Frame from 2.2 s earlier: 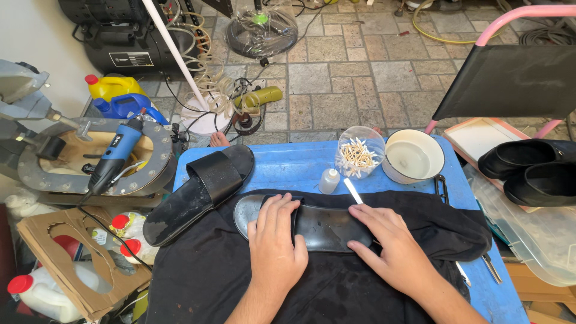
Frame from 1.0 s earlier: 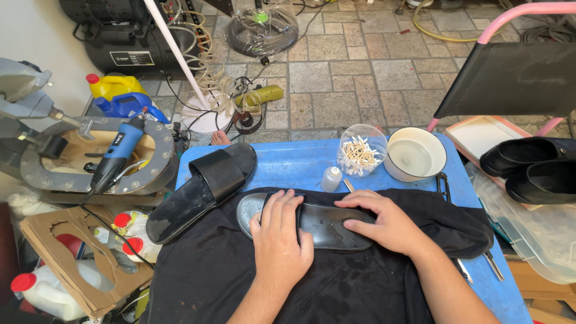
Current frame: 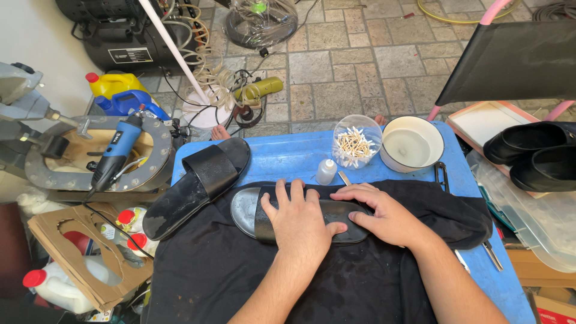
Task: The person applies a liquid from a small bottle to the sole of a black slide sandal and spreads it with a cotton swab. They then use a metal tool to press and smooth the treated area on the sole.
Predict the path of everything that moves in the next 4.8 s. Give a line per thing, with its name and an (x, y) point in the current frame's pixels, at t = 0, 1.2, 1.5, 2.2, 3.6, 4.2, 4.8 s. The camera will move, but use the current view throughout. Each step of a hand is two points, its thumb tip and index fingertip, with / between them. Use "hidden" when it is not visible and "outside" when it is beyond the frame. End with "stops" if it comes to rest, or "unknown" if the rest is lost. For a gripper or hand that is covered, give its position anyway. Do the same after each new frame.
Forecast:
small translucent dropper bottle: (326, 173) (326, 173) (326, 173) (326, 173) (326, 173) (332, 174) (365, 203)
left hand: (344, 230)/(311, 196) (333, 249)/(340, 220) (334, 247)/(333, 231) (334, 248)/(331, 236) (335, 248)/(332, 239) (337, 249)/(331, 234) (337, 250)/(326, 233)
right hand: (353, 219)/(334, 199) (355, 216)/(337, 198) (359, 214)/(338, 198) (356, 213)/(339, 200) (347, 187)/(353, 164) (324, 184)/(330, 155) (360, 217)/(367, 189)

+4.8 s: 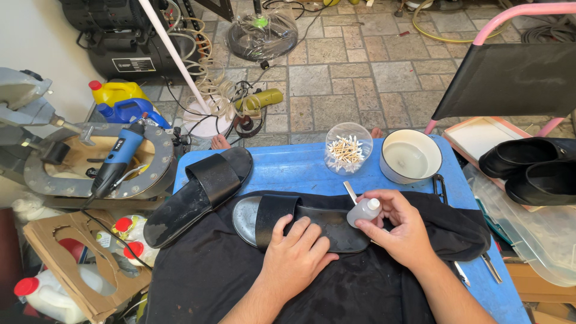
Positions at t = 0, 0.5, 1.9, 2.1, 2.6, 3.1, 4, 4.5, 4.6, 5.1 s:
left hand: (337, 258)/(326, 241) (332, 259)/(323, 252) (336, 258)/(325, 235) (338, 259)/(317, 248) (322, 230)/(316, 209) (324, 226)/(320, 206) (323, 225)/(327, 205) (317, 216)/(328, 205) (327, 224)/(325, 208) (326, 217)/(328, 206)
right hand: (359, 226)/(366, 198) (358, 225)/(355, 201) (358, 225)/(355, 203) (358, 224)/(355, 202) (358, 226)/(354, 202) (356, 225)/(353, 201) (356, 232)/(353, 207) stops

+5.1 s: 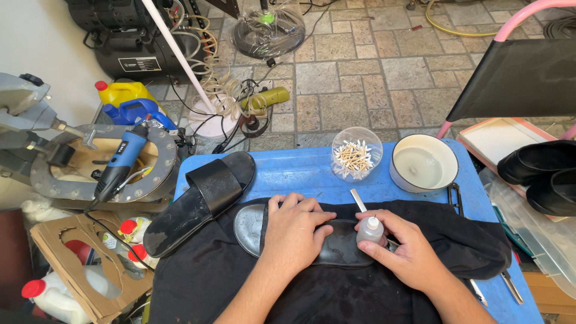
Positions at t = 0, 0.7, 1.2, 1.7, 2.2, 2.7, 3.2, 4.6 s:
small translucent dropper bottle: (371, 232) (371, 232) (371, 231) (371, 231) (379, 231) (388, 232) (374, 236) (365, 255)
left hand: (331, 230)/(333, 218) (330, 232)/(333, 218) (334, 227)/(331, 218) (328, 236)/(334, 222) (325, 238)/(337, 217) (321, 245)/(339, 216) (303, 200)/(306, 187) (302, 200)/(304, 189)
right hand: (362, 247)/(359, 218) (362, 247)/(359, 218) (362, 245)/(360, 218) (363, 246)/(360, 218) (369, 247)/(370, 214) (381, 248)/(382, 221) (366, 252)/(369, 227) (362, 271)/(355, 246)

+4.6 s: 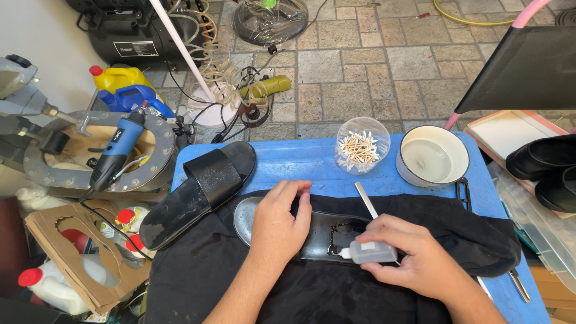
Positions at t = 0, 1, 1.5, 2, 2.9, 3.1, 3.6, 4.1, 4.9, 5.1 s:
small translucent dropper bottle: (371, 252) (381, 246) (370, 236) (341, 248) (325, 247) (364, 229) (367, 231) (396, 230) (368, 228) (386, 229)
left hand: (306, 195)/(309, 183) (306, 195)/(309, 185) (305, 194)/(308, 183) (296, 187)/(299, 180) stops
right hand: (367, 269)/(360, 243) (375, 260)/(371, 236) (367, 253)/(368, 225) (342, 266)/(335, 234) (330, 264)/(318, 234) (368, 243)/(358, 217) (371, 244)/(359, 216) (392, 246)/(394, 212) (368, 244)/(365, 220) (385, 243)/(380, 221)

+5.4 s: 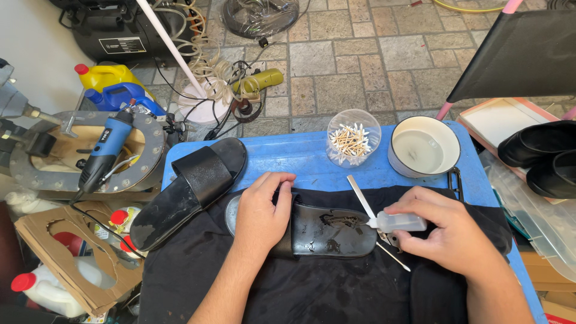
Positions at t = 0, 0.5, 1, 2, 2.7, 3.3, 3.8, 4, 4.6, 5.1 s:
small translucent dropper bottle: (399, 222) (369, 228) (350, 246) (349, 235) (358, 226) (362, 235) (373, 197) (385, 191) (373, 173) (369, 174)
left hand: (287, 183)/(292, 178) (288, 183)/(292, 177) (288, 183)/(292, 176) (288, 183)/(293, 178) (287, 184)/(292, 177) (287, 184)/(292, 178) (295, 191)/(296, 183) (296, 192)/(298, 185) (302, 207)/(282, 190) (293, 216)/(267, 189)
right hand: (399, 235)/(390, 215) (369, 241)/(363, 220) (352, 261)/(340, 237) (348, 250)/(344, 225) (358, 242)/(355, 216) (360, 250)/(353, 227) (371, 214)/(380, 180) (378, 208)/(395, 172) (361, 186)/(387, 146) (362, 191)/(389, 144)

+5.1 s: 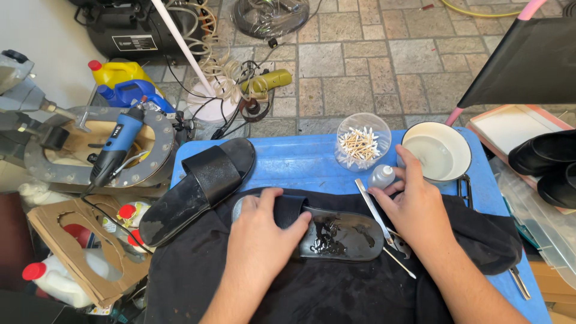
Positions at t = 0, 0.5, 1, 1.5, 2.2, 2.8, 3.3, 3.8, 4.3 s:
black slide sandal: (308, 229) (297, 222) (301, 228) stops
wooden cotton swab: (399, 262) (395, 260) (393, 260) (330, 250) (340, 251) (350, 244) (364, 246) (369, 227) (358, 215)
left hand: (304, 217)/(278, 190) (303, 202)/(272, 186) (298, 208)/(274, 199) (299, 199)/(291, 199) stops
right hand: (373, 195)/(402, 149) (403, 282)/(422, 274) (404, 273)/(409, 267) (340, 260)/(341, 251) (348, 260)/(345, 252) (359, 252)/(361, 248) (378, 254)/(373, 246) (379, 236)/(379, 229) (368, 225)/(366, 219)

